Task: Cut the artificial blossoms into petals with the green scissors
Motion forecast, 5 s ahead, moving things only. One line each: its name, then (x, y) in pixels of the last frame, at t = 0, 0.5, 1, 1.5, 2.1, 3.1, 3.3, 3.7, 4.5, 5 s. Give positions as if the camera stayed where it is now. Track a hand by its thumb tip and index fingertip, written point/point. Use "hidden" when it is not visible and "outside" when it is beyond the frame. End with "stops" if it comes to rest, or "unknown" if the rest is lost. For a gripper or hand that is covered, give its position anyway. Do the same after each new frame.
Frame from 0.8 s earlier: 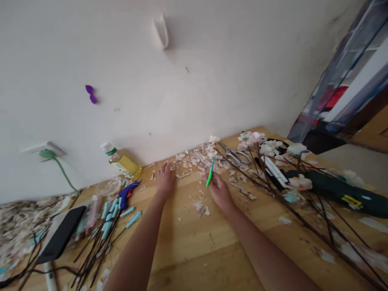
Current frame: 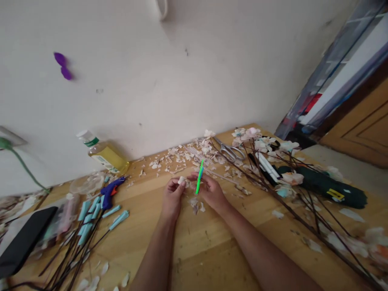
green and blue scissors: (199, 177) (201, 178) (198, 179) (203, 176) (204, 173) (201, 177) (200, 178) (200, 178) (207, 173) (202, 176)
pale pink blossom petal: (181, 180) (186, 181) (186, 181) (189, 183) stops

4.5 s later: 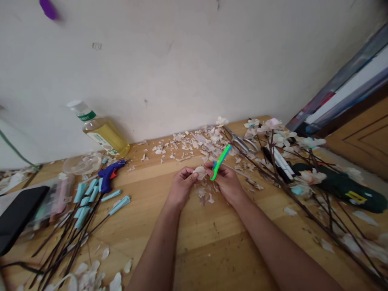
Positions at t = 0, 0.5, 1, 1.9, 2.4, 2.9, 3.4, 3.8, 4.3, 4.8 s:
green and blue scissors: (220, 162) (215, 166) (223, 161) (198, 177) (195, 177) (197, 172) (197, 173) (198, 172) stops
pale pink blossom petal: (201, 172) (200, 173) (210, 164) (191, 170) (178, 168) (184, 168) stops
left hand: (198, 174)/(195, 176) (196, 171)/(193, 174) (193, 167)/(193, 169) (196, 170)/(192, 166) (184, 166)/(180, 167) (190, 168)/(186, 168) (187, 166)/(184, 164) (188, 166)/(186, 169) (189, 168)/(185, 167) (190, 167)/(189, 171)
right hand: (206, 171)/(206, 165) (202, 175)/(202, 168) (214, 167)/(214, 161) (206, 179)/(200, 172) (201, 187)/(201, 180) (203, 183)/(204, 179) (206, 181)/(204, 179) (208, 179)/(206, 178) (207, 181)/(205, 177) (209, 178)/(207, 177)

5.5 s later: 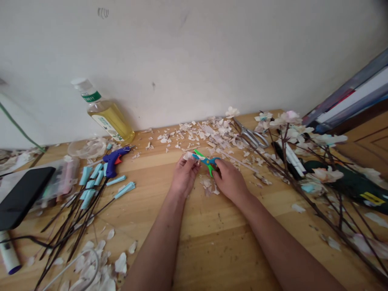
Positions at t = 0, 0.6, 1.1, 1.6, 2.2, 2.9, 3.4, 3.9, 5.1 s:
pale pink blossom petal: (189, 156) (191, 155) (191, 156) (193, 155) (196, 155) (196, 155) (198, 153) (200, 156) (201, 158)

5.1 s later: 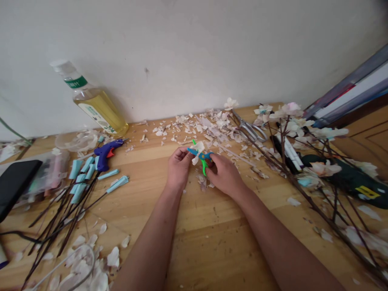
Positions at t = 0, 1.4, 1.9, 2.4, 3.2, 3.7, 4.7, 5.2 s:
green and blue scissors: (202, 157) (203, 157) (213, 148) (199, 165) (197, 165) (201, 157) stops
pale pink blossom petal: (197, 151) (196, 155) (191, 151) (184, 148) (185, 149) (189, 152) stops
pale pink blossom offcut: hidden hidden (220, 143) (221, 166) (224, 214) stops
left hand: (195, 151)/(191, 150) (195, 152)/(194, 153) (193, 151)/(191, 150) (187, 147)/(185, 150) (190, 149)/(188, 148) (194, 153)/(193, 153) stops
right hand: (208, 168)/(210, 167) (210, 168)/(209, 167) (216, 159)/(216, 152) (213, 163)/(207, 151) (208, 167)/(202, 159) (208, 169)/(208, 166) (211, 165)/(209, 163) (206, 168)/(208, 168)

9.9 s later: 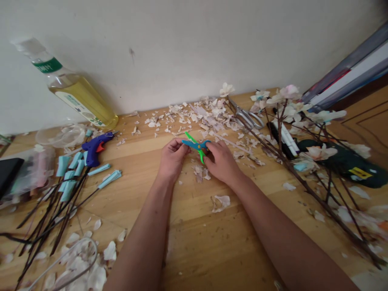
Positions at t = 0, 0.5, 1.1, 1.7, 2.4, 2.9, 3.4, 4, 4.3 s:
green and blue scissors: (198, 146) (197, 147) (206, 142) (197, 147) stops
pale pink blossom petal: (183, 143) (184, 145) (191, 149) (182, 143) stops
right hand: (205, 157)/(204, 155) (206, 157)/(205, 155) (214, 149)/(211, 150) (203, 159)/(204, 154) (203, 158)/(205, 157) stops

